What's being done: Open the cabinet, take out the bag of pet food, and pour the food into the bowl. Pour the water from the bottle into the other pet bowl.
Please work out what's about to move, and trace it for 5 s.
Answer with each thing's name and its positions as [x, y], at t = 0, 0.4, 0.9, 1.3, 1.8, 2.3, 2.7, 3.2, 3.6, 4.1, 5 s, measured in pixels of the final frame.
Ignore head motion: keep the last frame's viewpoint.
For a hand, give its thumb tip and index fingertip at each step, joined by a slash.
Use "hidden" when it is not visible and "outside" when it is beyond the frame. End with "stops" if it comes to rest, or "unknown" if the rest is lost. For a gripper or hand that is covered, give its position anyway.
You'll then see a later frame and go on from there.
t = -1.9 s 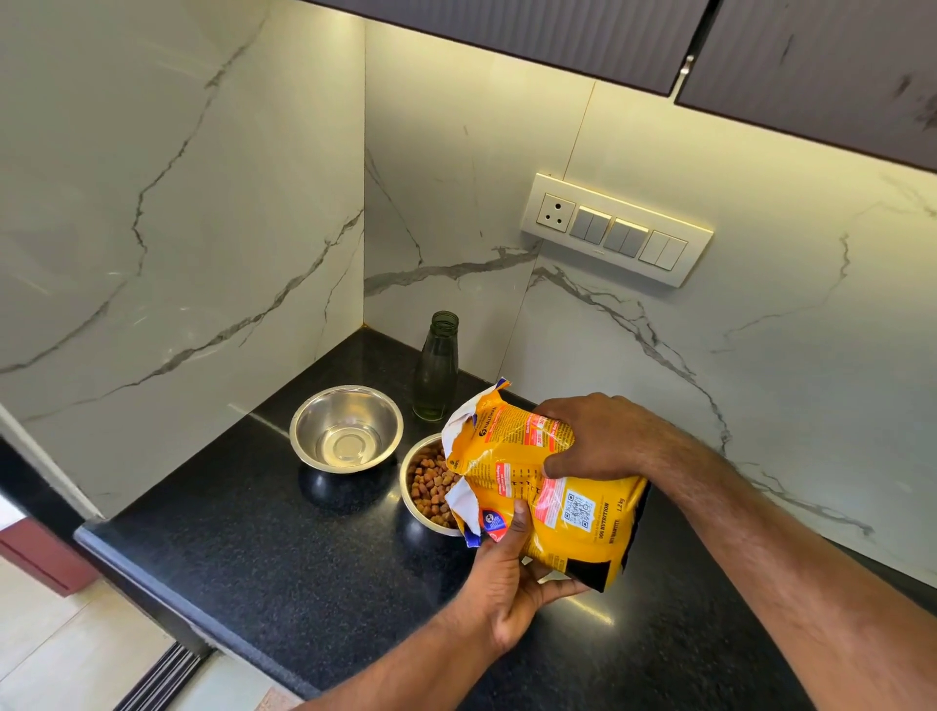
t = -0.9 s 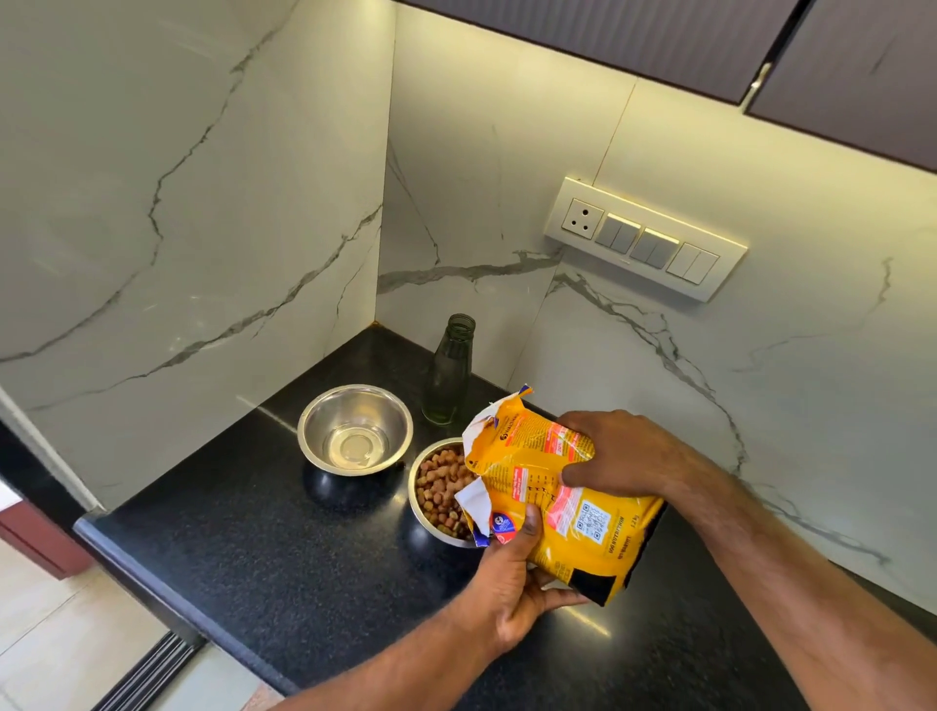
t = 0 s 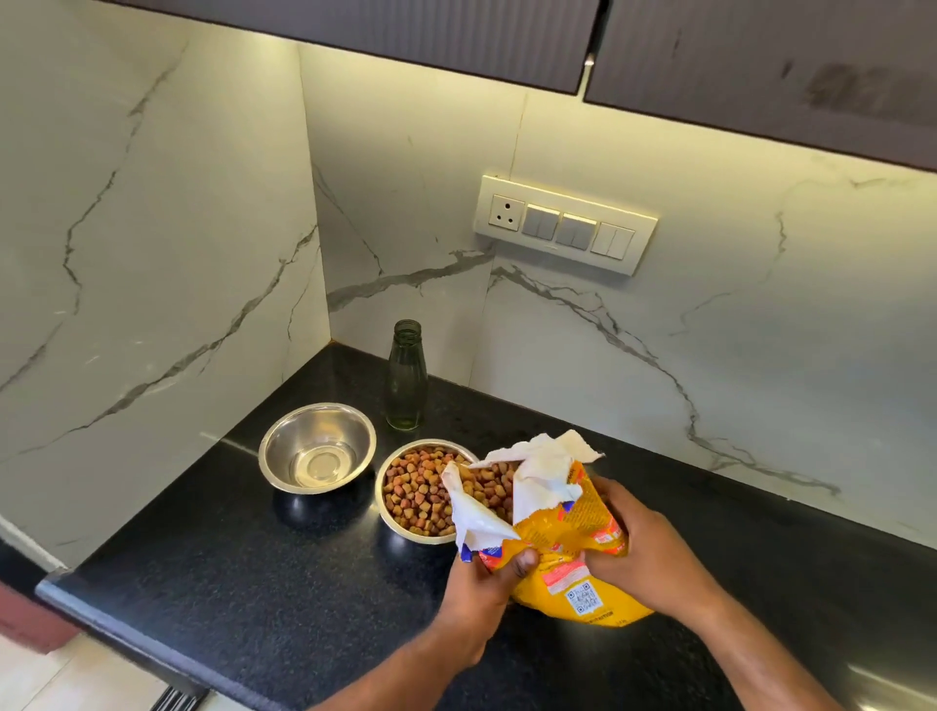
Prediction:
yellow pet food bag: [549, 535] [586, 531] [614, 505] [606, 497] [601, 502] [611, 515] [418, 462] stops
dark green bottle: [406, 377] [406, 377] [406, 377] [406, 377] [406, 377] [406, 377] [406, 377] [406, 377] [405, 376] [406, 383] [388, 398]
left hand: [539, 557]/[513, 519] [549, 560]/[525, 507] [566, 530]/[559, 480] [565, 528]/[566, 477] [560, 536]/[548, 476] [546, 549]/[522, 443] [472, 501]/[434, 405] [331, 434]/[295, 379] [287, 420]/[266, 373] [292, 442]/[270, 399] [298, 479]/[251, 442]
right hand: [574, 559]/[575, 484] [588, 602]/[607, 538] [584, 582]/[617, 529] [573, 571]/[610, 527] [574, 576]/[616, 529] [595, 585]/[691, 514] [587, 504]/[653, 416] [387, 406]/[442, 356] [371, 382]/[422, 347] [377, 389]/[412, 355] [381, 425]/[372, 363]

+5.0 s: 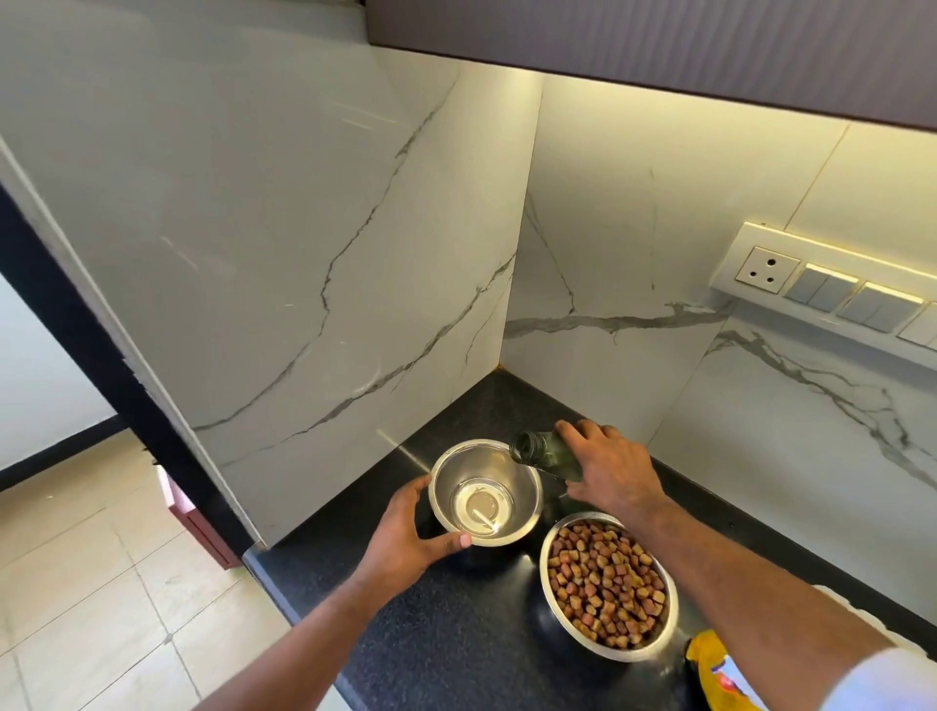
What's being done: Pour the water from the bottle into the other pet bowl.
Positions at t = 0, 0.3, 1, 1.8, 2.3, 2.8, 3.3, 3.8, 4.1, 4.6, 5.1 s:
dark green bottle: [564, 454] [570, 460] [585, 454] [596, 444] [604, 433] [616, 423] [623, 416] stops
right hand: [557, 489]/[557, 416] [571, 494]/[555, 425] [585, 494]/[562, 425] [600, 480]/[573, 418] [610, 473]/[582, 409] [623, 466]/[593, 400] [631, 458]/[601, 392] [640, 462]/[607, 396] [637, 461]/[606, 395] [639, 459]/[603, 396] [634, 459]/[598, 397]

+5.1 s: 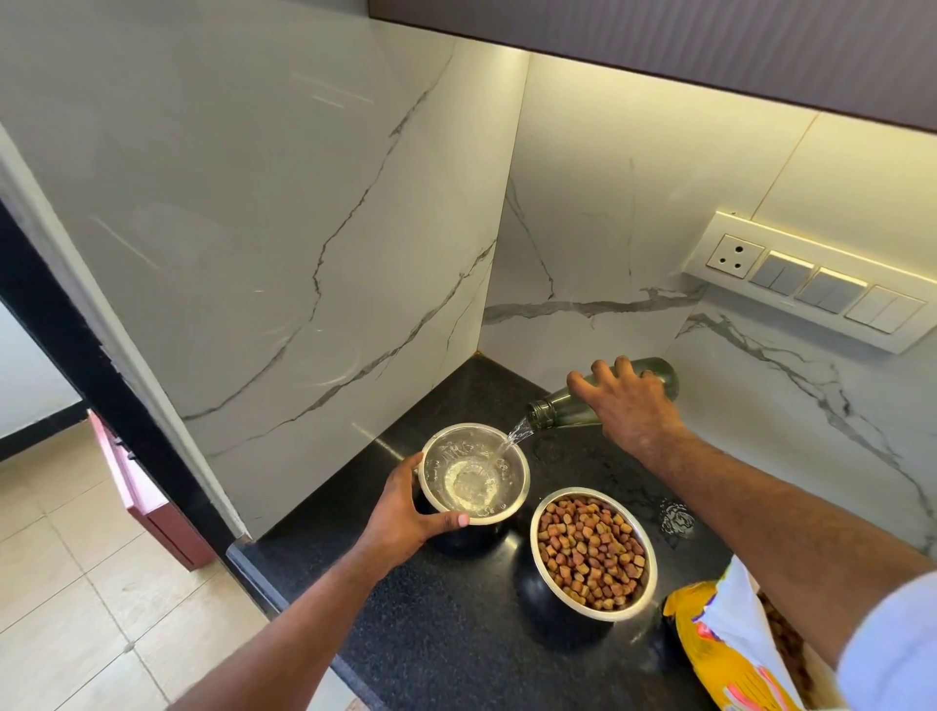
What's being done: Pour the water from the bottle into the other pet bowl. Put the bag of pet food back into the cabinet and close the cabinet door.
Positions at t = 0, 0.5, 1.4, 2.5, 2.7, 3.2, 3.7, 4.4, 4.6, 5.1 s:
dark green bottle: [602, 396] [601, 395] [600, 393] [543, 440] [559, 426] [588, 419] stops
brown cabinet door labelled WS 19: [676, 41] [676, 41] [676, 41] [676, 41] [676, 41] [676, 41] [676, 41] [676, 41] outside outside
left hand: [472, 519]/[424, 453] [472, 522]/[425, 453] [468, 525]/[425, 455] [458, 455]/[427, 417] [462, 431]/[444, 396] [508, 392]/[499, 363] [532, 387]/[526, 359] [601, 247]/[578, 192] [603, 145]/[564, 63] [571, 121]/outside
right hand: [617, 435]/[583, 378] [619, 436]/[584, 379] [618, 437]/[582, 379] [544, 472]/[553, 406] [544, 458]/[574, 399] [560, 427]/[604, 402] [563, 426]/[619, 409] [765, 230]/[840, 209] outside outside

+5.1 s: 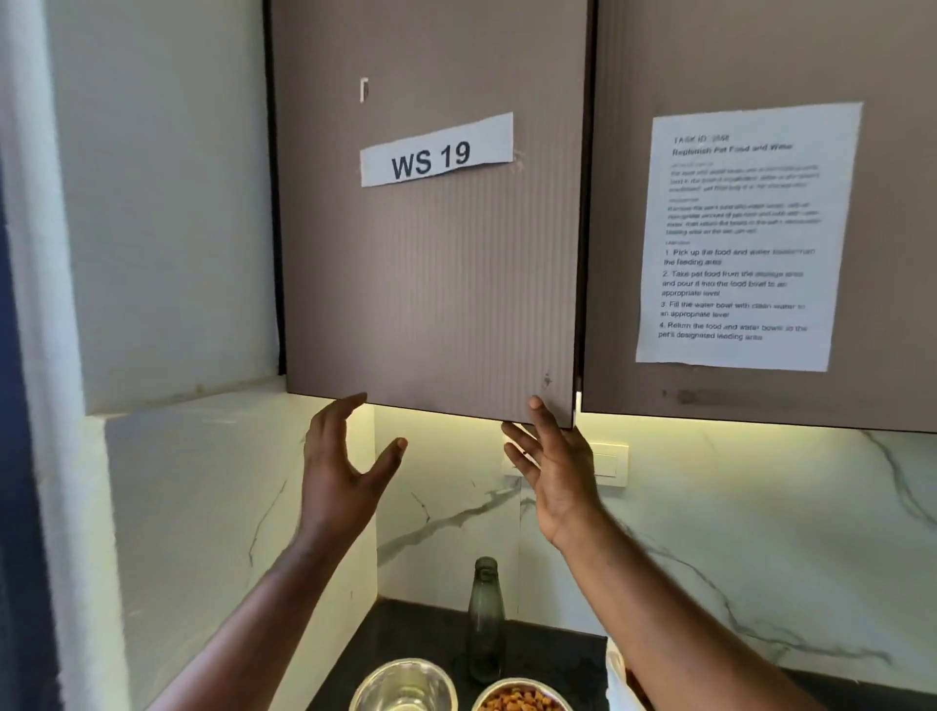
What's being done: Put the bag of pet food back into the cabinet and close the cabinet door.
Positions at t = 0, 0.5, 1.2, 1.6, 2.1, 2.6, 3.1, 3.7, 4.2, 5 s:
yellow pet food bag: [622, 683] [622, 683] [622, 683] [622, 683] [622, 683] [622, 683] outside outside outside [603, 560]
brown cabinet door labelled WS 19: [432, 205] [402, 172] [274, 186] [251, 202] [222, 223] stops
left hand: [403, 440]/[363, 393] [348, 471]/[302, 381] [182, 458]/[129, 354] unknown
right hand: [529, 405]/[529, 406] [442, 449]/[439, 468] outside/[78, 475] unknown

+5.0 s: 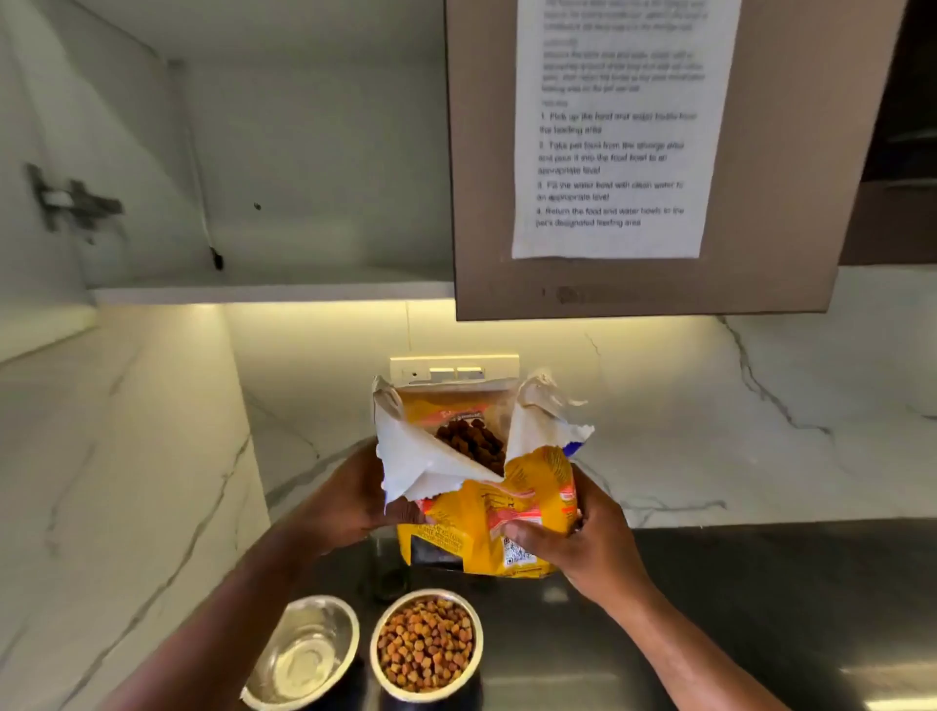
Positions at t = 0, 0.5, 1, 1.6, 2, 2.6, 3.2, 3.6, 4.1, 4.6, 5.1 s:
yellow pet food bag: [480, 476] [354, 220] [367, 186] [353, 191] [344, 189] [340, 188] [340, 188] [340, 188] hidden hidden hidden
brown cabinet door labelled WS 19: [32, 191] [32, 191] [32, 191] [32, 191] [32, 191] [32, 191] hidden hidden outside outside outside
left hand: [436, 514]/[424, 448] [301, 247]/[307, 213] [340, 220]/[343, 217] [291, 202]/[297, 203] [285, 168]/[277, 175] outside/[6, 87] unknown
right hand: [506, 526]/[525, 479] [385, 316]/[426, 229] [316, 237]/[378, 187] [326, 240]/[378, 197] [325, 247]/[374, 209] [131, 253]/[232, 182] unknown

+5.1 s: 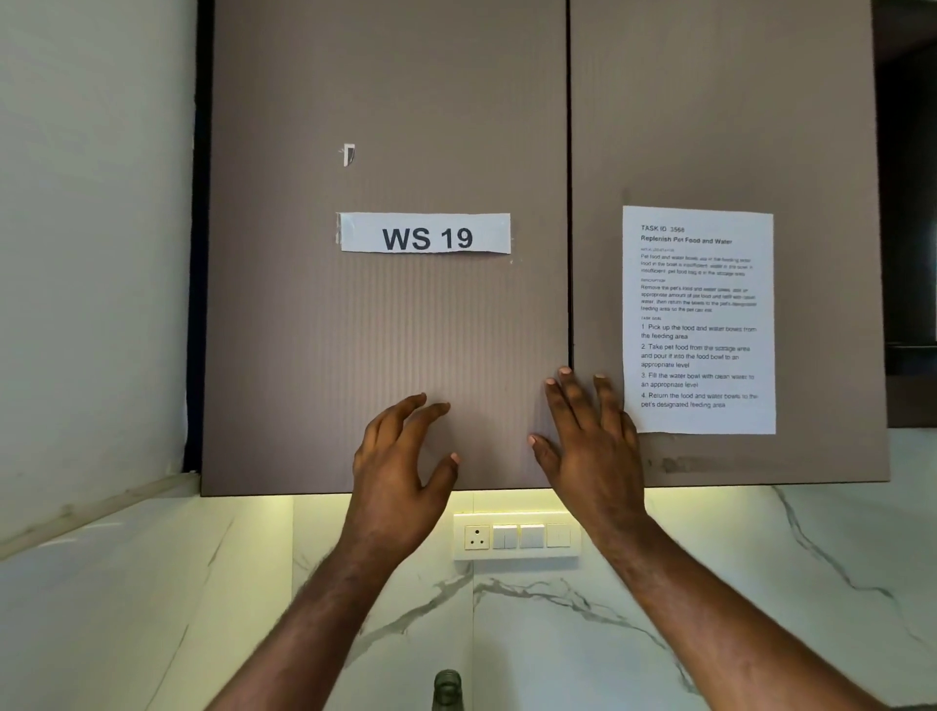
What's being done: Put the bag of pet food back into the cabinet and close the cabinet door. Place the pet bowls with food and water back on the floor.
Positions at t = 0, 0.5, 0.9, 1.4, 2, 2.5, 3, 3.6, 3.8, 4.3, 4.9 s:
brown cabinet door labelled WS 19: [389, 242] [391, 282] [391, 282] hidden hidden hidden hidden hidden hidden hidden hidden
left hand: [452, 451]/[442, 399] [441, 500]/[430, 452] outside/[403, 687] outside outside outside outside unknown
right hand: [538, 434]/[558, 385] [517, 499]/[550, 448] outside/[547, 662] outside outside outside outside unknown

